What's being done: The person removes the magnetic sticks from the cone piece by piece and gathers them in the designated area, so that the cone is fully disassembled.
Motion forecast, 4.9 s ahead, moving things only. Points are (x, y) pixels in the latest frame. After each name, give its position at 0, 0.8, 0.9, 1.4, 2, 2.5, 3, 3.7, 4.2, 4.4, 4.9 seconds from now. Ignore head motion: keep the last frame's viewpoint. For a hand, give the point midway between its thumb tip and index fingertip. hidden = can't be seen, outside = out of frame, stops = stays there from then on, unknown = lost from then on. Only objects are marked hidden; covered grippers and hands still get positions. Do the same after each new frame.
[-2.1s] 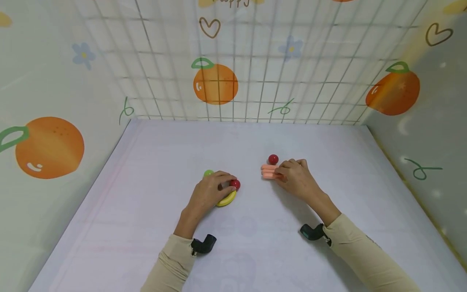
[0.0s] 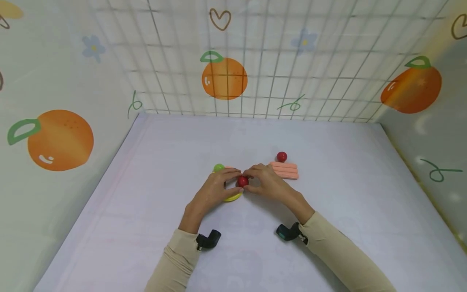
red magnetic ball: (242, 182) (258, 168) (262, 165) (282, 151) (293, 148) (294, 153) (294, 155) stops
left hand: (241, 182) (241, 183) (240, 183) (241, 183) (240, 183) (240, 183) (241, 182) (240, 182) (241, 179) (230, 181) (224, 192)
right hand: (242, 183) (258, 172) (261, 169) (281, 154) (292, 150) (293, 153) (292, 156) (292, 155) (268, 163) (252, 177) (239, 193)

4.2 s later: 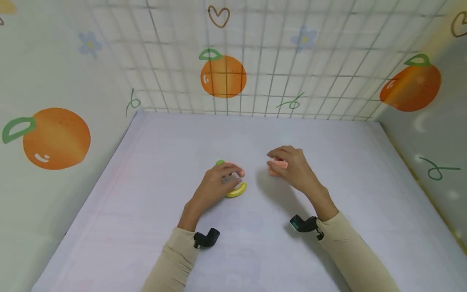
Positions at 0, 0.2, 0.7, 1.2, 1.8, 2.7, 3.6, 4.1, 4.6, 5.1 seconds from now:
yellow curved magnetic stick: (237, 191) (237, 191) (237, 193) (235, 193) (249, 192) (280, 178) (283, 179) stops
white magnetic ball: hidden (220, 193) (222, 191) (222, 189) (222, 187) (223, 186) (224, 186) (232, 188) (232, 188) (232, 193)
left hand: (240, 177) (229, 179) (223, 191) (222, 191) (224, 189) (225, 188) (226, 187) (226, 181) stops
right hand: (267, 161) (251, 176) (238, 192) (235, 193) (249, 194) (280, 181) (283, 181) (274, 179) (239, 185) (231, 192)

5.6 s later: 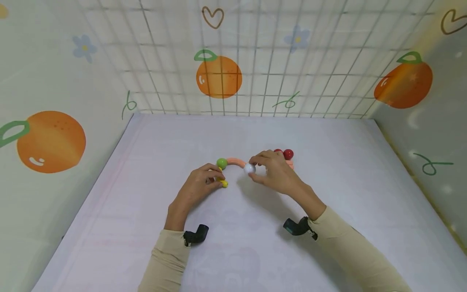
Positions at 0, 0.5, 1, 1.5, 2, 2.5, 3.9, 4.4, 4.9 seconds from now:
white magnetic ball: (250, 168) (266, 148) (269, 146) (269, 150) stops
yellow curved magnetic stick: (220, 178) (220, 178) (220, 178) (219, 178) (220, 178) (220, 179) (236, 178) stops
pink curved magnetic stick: (236, 161) (236, 161) (236, 161) (236, 161) (236, 161) (236, 161) (224, 159) stops
left hand: (222, 183) (222, 183) (222, 183) (222, 184) (222, 184) (214, 168) (221, 172) stops
right hand: (248, 172) (265, 151) (266, 148) (266, 151) (266, 153) (266, 153) (244, 177) (236, 178) (236, 180)

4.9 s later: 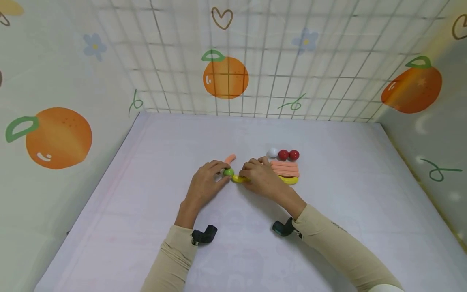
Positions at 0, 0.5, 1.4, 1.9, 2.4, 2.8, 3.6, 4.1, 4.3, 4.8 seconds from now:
yellow curved magnetic stick: (242, 179) (244, 183) (280, 176) (287, 181) (287, 185) (287, 188) (287, 188) (290, 187) stops
green magnetic ball: (229, 172) (229, 172) (229, 172) (229, 172) (229, 172) (229, 172) (237, 177) stops
right hand: (240, 181) (244, 184) (279, 178) (288, 182) (289, 186) (286, 189) (284, 187) (257, 180) (247, 177) (236, 179)

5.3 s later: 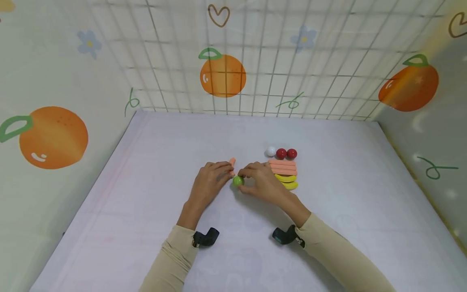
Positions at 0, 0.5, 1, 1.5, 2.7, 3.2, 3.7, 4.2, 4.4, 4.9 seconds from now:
green magnetic ball: (238, 182) (257, 170) (280, 158) (296, 150) (303, 154) stops
pink curved magnetic stick: (232, 166) (232, 167) (232, 168) (232, 168) (232, 167) (232, 168) (231, 171) (237, 175) stops
right hand: (237, 182) (256, 172) (280, 159) (295, 152) (302, 155) (299, 153) (278, 167) (258, 175) (249, 175) (240, 178)

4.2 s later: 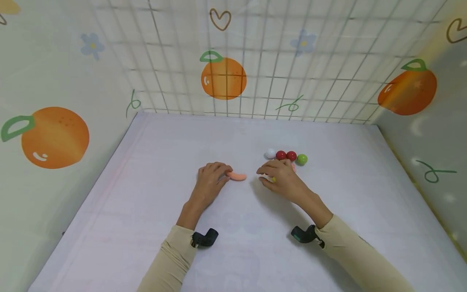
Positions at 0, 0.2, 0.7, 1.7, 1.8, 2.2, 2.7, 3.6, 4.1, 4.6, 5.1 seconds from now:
pink curved magnetic stick: (236, 177) (238, 177) (237, 176) (251, 173) (252, 172) (261, 173) (270, 175) (286, 177) (289, 180) (290, 182) (289, 186)
left hand: (230, 175) (230, 176) (232, 176) (248, 173) (250, 173) (258, 173) (269, 174) (284, 178) (287, 181) stops
right hand: (258, 177) (248, 177) (240, 179) (256, 177) (258, 177) (267, 178) (275, 181) (292, 184) (296, 185) (296, 188) (294, 189)

